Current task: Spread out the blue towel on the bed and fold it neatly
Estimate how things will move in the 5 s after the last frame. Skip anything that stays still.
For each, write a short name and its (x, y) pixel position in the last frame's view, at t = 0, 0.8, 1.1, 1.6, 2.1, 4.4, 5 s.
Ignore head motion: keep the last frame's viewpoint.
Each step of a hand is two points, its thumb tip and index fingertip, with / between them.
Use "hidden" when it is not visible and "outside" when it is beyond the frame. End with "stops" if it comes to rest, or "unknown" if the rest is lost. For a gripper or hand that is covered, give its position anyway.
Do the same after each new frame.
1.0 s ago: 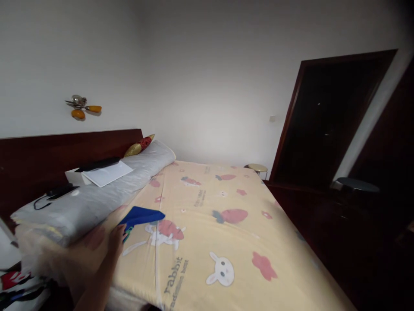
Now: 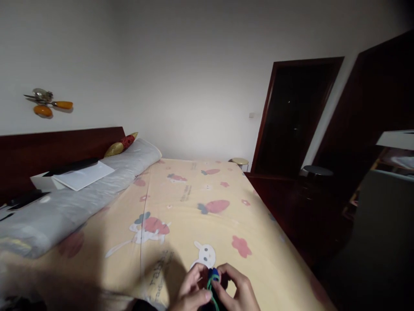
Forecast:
blue towel with green trim: (214, 288) (199, 299) (197, 294) (206, 281) (208, 274) (200, 310) (200, 252)
left hand: (209, 292)/(210, 279) (196, 265)/(192, 276) (178, 266)/(176, 264) (166, 254)/(170, 249) (149, 235)/(149, 228) unknown
right hand: (210, 280)/(215, 286) (215, 310)/(219, 295) (245, 291)/(238, 287) (278, 276)/(262, 258) (282, 260)/(274, 240) (342, 303)/(339, 310) unknown

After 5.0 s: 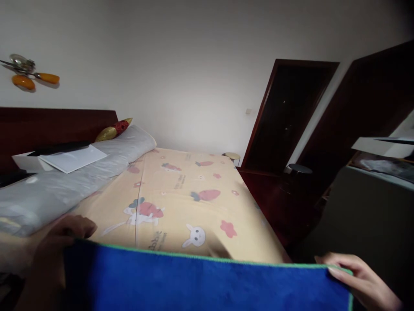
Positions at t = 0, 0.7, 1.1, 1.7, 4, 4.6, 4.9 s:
blue towel with green trim: (197, 226) (200, 183) (198, 204) (196, 214) (192, 245) stops

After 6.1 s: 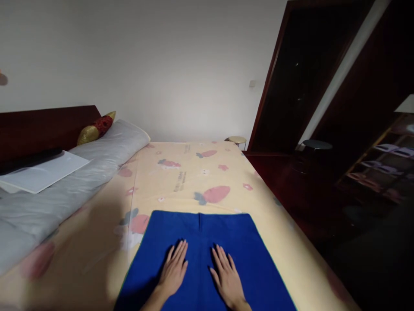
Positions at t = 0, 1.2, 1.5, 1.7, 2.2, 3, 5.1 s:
left hand: (185, 261)/(188, 244) (189, 220)/(190, 209) (200, 229)/(204, 217) (201, 229)/(204, 217) (158, 222)/(156, 214) (149, 249)/(149, 235) (201, 258)/(202, 243)
right hand: (212, 269)/(213, 250) (219, 224)/(217, 212) (203, 229)/(201, 219) (202, 229)/(201, 219) (243, 227)/(247, 217) (250, 255)/(253, 241) unknown

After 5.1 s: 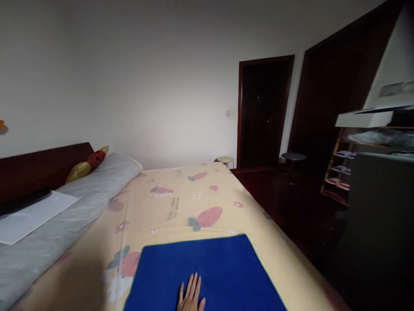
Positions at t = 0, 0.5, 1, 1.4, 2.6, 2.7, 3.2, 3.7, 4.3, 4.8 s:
blue towel with green trim: (202, 276) (202, 276) (202, 263) (204, 254) (178, 278) (166, 304) outside outside outside (190, 255)
left hand: (201, 298)/(201, 277) (198, 248)/(200, 243) (196, 242)/(197, 242) (195, 239)/(197, 239) (110, 241)/(115, 234) (100, 251)/(106, 241) (86, 286)/(87, 278) (69, 299)/(69, 295) (118, 266)/(115, 267) unknown

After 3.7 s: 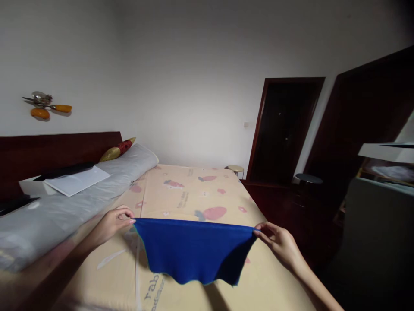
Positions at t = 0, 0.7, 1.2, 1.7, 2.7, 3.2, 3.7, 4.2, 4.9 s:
blue towel with green trim: (194, 249) (201, 258) (200, 227) (199, 263) (199, 271) stops
left hand: (136, 220)/(133, 221) (153, 219)/(151, 219) unknown
right hand: (253, 232)/(256, 235) (250, 226)/(252, 228) (245, 245)/(245, 248) (244, 309)/outside (196, 296)/(196, 277) (196, 297)/(196, 278) (198, 294)/(199, 275) (221, 299)/(228, 282) (204, 281)/(207, 266)

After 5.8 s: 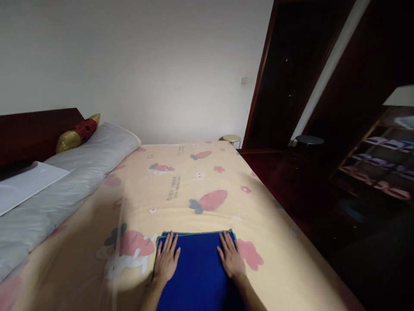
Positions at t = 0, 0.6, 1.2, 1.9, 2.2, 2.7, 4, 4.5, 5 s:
left hand: (180, 248)/(179, 234) (171, 251)/(169, 237) (197, 285)/(200, 267) (186, 299)/(193, 279) (194, 308)/(201, 285) (200, 306)/(199, 285) outside/(200, 288) outside/(199, 288) outside/(200, 288)
right hand: (215, 249)/(218, 235) (225, 248)/(230, 235) (203, 288)/(202, 268) (206, 296)/(204, 278) (200, 305)/(195, 286) (197, 304)/(196, 286) (201, 309)/(196, 288) stops

